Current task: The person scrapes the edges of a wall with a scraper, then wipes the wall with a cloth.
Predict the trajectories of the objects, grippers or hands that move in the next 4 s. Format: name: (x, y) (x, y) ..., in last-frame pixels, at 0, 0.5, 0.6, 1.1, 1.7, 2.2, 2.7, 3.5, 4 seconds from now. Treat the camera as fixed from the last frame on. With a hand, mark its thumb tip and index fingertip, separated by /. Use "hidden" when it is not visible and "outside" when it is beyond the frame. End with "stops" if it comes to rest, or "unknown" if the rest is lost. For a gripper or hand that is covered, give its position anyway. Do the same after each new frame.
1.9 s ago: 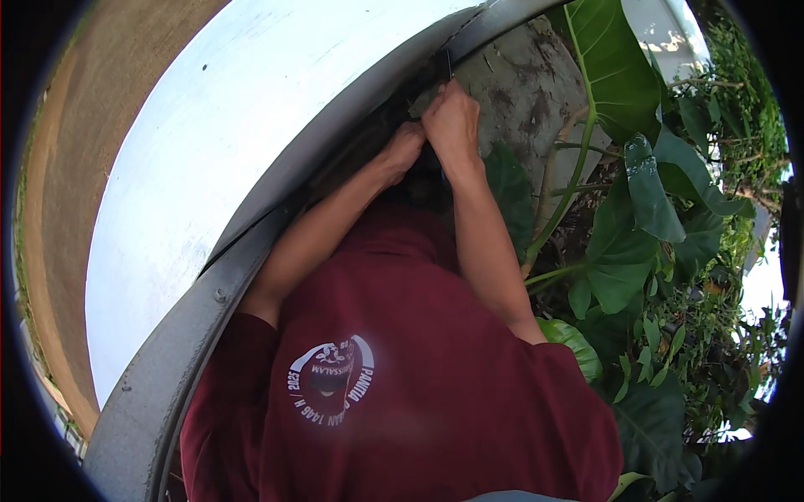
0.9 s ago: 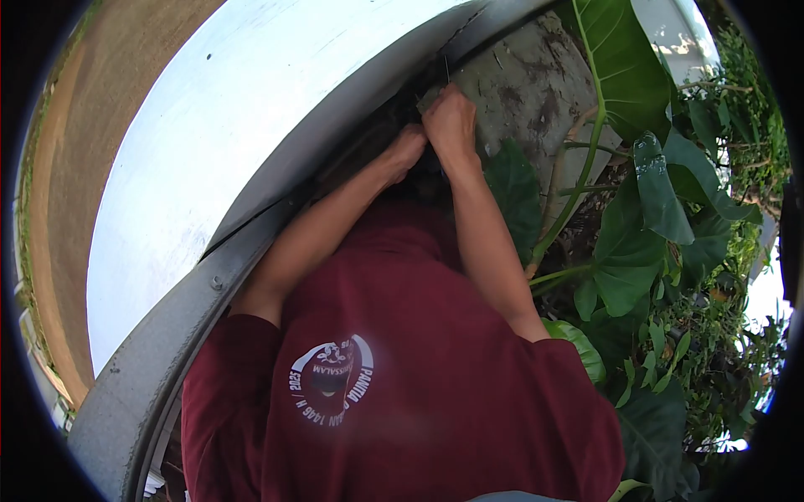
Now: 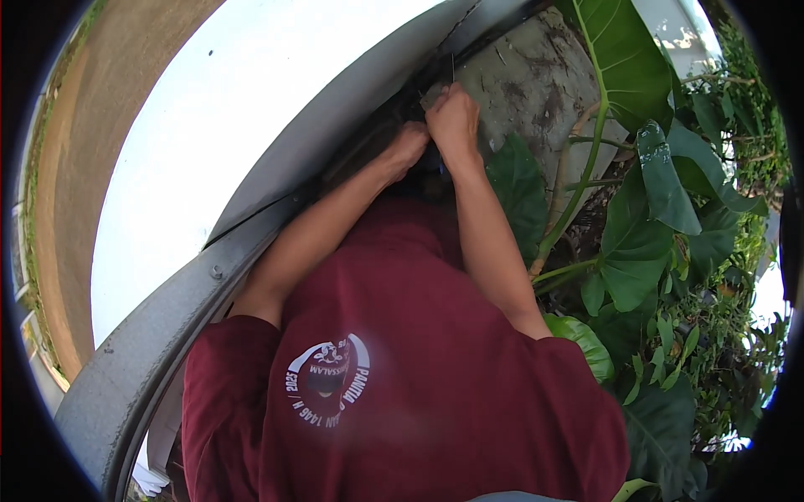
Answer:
blue-handled metal scraper: (452, 79) (455, 78) (450, 71) (451, 73) (448, 77) (442, 81) (442, 88) (436, 89) (430, 90)
left hand: (437, 124)/(443, 133) (438, 123)/(445, 137) (437, 125)/(443, 138) (440, 122)/(443, 136) (437, 125)/(443, 137) (436, 125)/(440, 134) (431, 127)/(433, 141) (428, 125)/(430, 139) (422, 123)/(421, 130)
right hand: (439, 92)/(441, 90) (443, 90)/(445, 90) (442, 90)/(443, 89) (442, 87)/(444, 89) (439, 92)/(441, 92) (435, 96)/(436, 95) (432, 102)/(434, 100) (427, 101)/(428, 100) (421, 101)/(422, 102)

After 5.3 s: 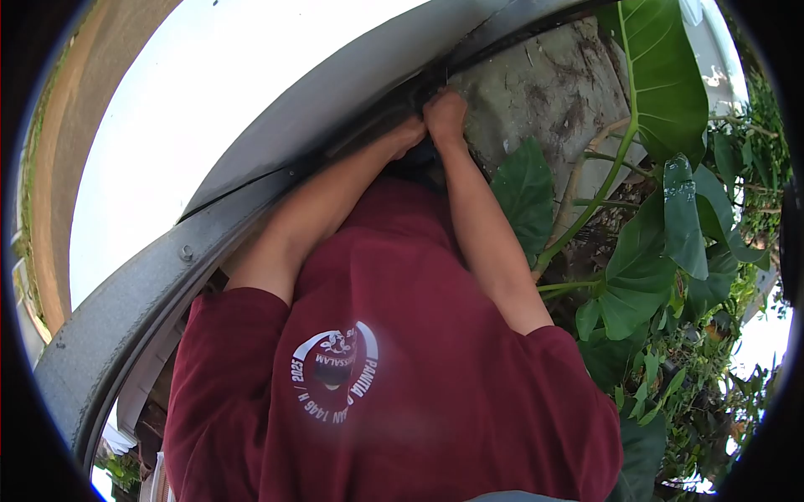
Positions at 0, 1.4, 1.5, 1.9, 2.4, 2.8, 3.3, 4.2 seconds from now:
blue-handled metal scraper: (445, 85) (436, 89) (437, 89) (428, 101) (437, 96) (428, 99) (442, 110) (438, 98)
left hand: (442, 115)/(436, 116) (427, 125)/(437, 136) (428, 124)/(439, 135) (413, 121)/(421, 127) (431, 128)/(438, 135) (434, 128)/(449, 133) (438, 119)/(453, 128) (439, 103)/(448, 113)
right hand: (436, 96)/(437, 96) (432, 95)/(433, 97) (431, 93)/(434, 97) (421, 106)/(425, 108) (433, 106)/(435, 102) (426, 108)/(432, 106) (441, 121)/(446, 101) (437, 117)/(441, 110)

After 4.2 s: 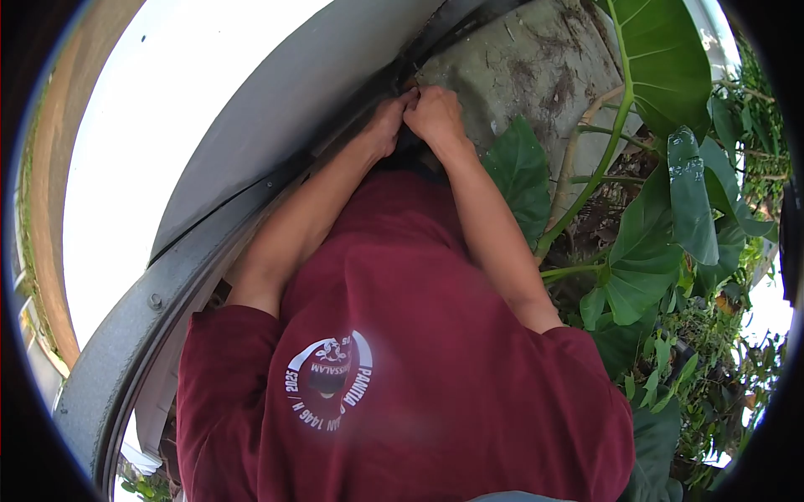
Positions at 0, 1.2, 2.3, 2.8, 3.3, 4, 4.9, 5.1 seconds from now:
blue-handled metal scraper: (413, 85) (413, 78) (412, 76) (411, 77) (412, 77) (422, 100) (475, 160) (472, 160)
left hand: (414, 91)/(426, 100) (414, 81)/(431, 88) (411, 84)/(425, 84) (409, 79)/(425, 88) (410, 77)/(428, 86) (407, 92)/(418, 101) (403, 64)/(398, 68) (401, 67)/(391, 65)
right hand: (413, 106)/(417, 98) (410, 105)/(413, 94) (402, 94)/(409, 92) (400, 96)/(408, 92) (403, 94)/(411, 93) (424, 110)/(430, 97) (479, 186)/(486, 169) (477, 185)/(486, 167)

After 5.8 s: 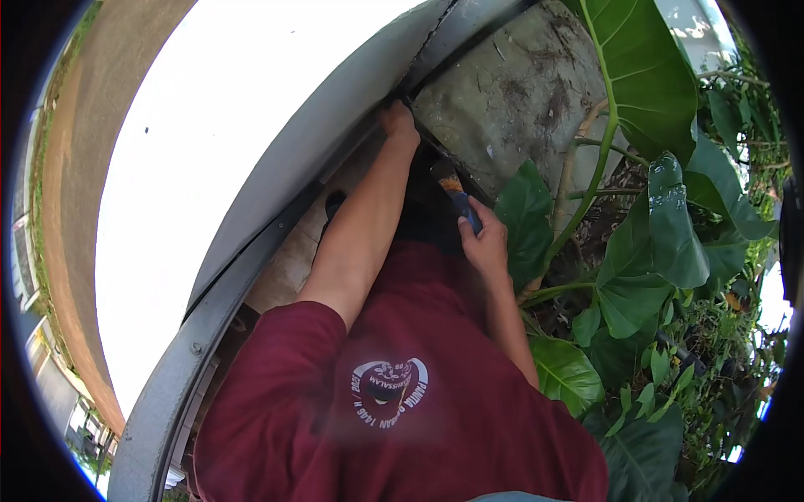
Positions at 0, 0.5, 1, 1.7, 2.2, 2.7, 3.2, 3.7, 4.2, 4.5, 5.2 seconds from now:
blue-handled metal scraper: (457, 195) (453, 202) (455, 213) (449, 214) (454, 218) (456, 217) (460, 219) (456, 222) (450, 221) stops
dark cloth: (402, 100) (396, 100) (394, 103) (389, 109) (395, 112) (407, 87) (418, 76) (420, 83) (420, 81) (412, 90) (413, 93)
left hand: (398, 100)/(388, 96) (399, 98)/(385, 95) (398, 102)/(387, 95) (386, 113)/(373, 111) (395, 114)/(383, 112) (414, 86)/(400, 83) (438, 86)/(424, 80) (447, 97)/(439, 92) (444, 98)/(437, 91) (426, 101)/(417, 94) (415, 102)/(405, 92)
right hand: (465, 219)/(472, 199) (459, 224)/(467, 202) (462, 238)/(469, 217) (458, 241)/(467, 219) (461, 241)/(470, 218) (465, 240)/(472, 219) (465, 243)/(473, 222) (459, 241)/(468, 220) (452, 241)/(461, 220) (452, 241)/(460, 219) (454, 246)/(464, 226)

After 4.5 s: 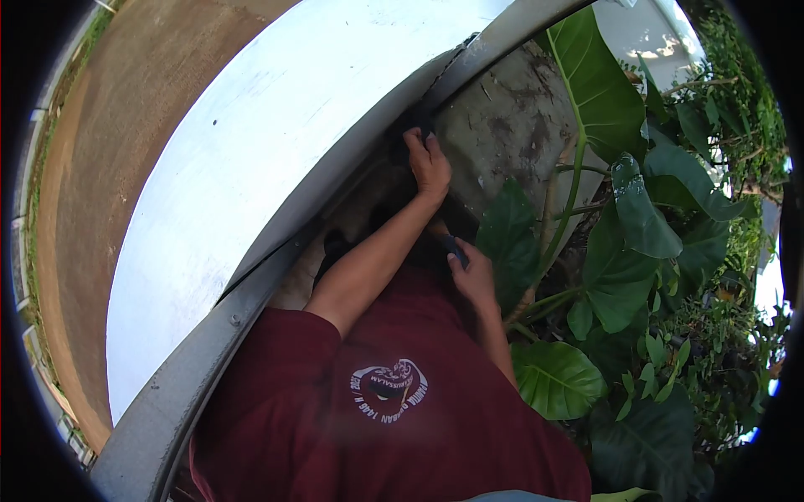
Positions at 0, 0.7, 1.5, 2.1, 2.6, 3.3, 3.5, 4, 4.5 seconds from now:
blue-handled metal scraper: (445, 237) (448, 239) (415, 196) (416, 166) (418, 165) (421, 161) (421, 158) (426, 157) (430, 158)
dark cloth: (417, 125) (417, 128) (399, 196) hidden hidden hidden hidden hidden hidden
left hand: (429, 135)/(421, 129) (419, 136)/(410, 128) (414, 198)/(400, 182) (420, 167)/(412, 163) (422, 168)/(416, 166) (424, 168)/(419, 164) (424, 168)/(420, 162) (428, 166)/(424, 162) (435, 164)/(430, 160)
right hand: (453, 256)/(459, 237) (455, 260)/(463, 243) (411, 220)/(419, 210) (416, 186)/(426, 168) (417, 188)/(426, 167) (420, 186)/(430, 165) (419, 186)/(430, 165) (424, 182)/(436, 161) (429, 185)/(440, 161)

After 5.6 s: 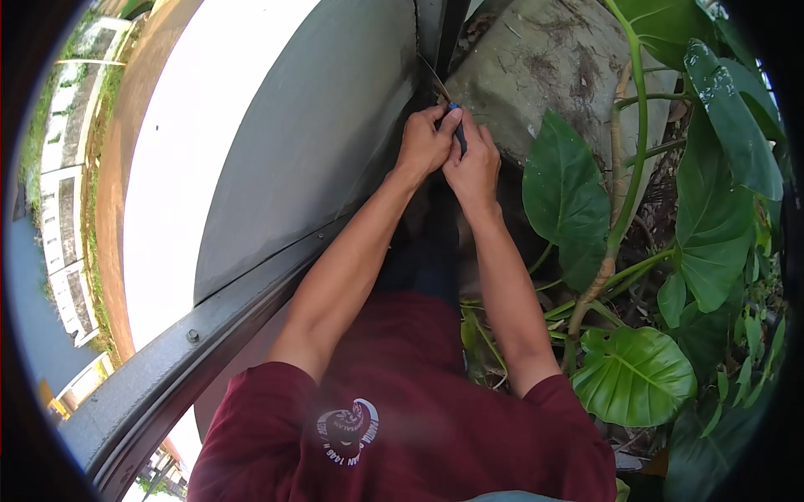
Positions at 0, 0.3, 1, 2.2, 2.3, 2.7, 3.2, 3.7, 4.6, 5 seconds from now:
blue-handled metal scraper: (452, 105) (453, 107) (455, 91) (472, 74) (466, 64) (478, 68) (502, 51) (512, 36) (521, 25) (499, 11)
left hand: (457, 112)/(451, 110) (457, 111)/(453, 108) (461, 96)/(458, 97) (484, 80)/(466, 76) (480, 70)/(467, 71) (492, 81)/(477, 79) (516, 60)/(505, 62) (527, 52)/(530, 50) (522, 34)/(550, 51) (500, 13)/(529, 37)
right hand: (455, 144)/(465, 111) (459, 142)/(466, 110) (459, 136)/(471, 98) (480, 123)/(492, 77) (478, 111)/(489, 66) (480, 118)/(498, 69) (506, 115)/(529, 55) (534, 121)/(554, 42) (539, 120)/(556, 34) (507, 92)/(532, 16)

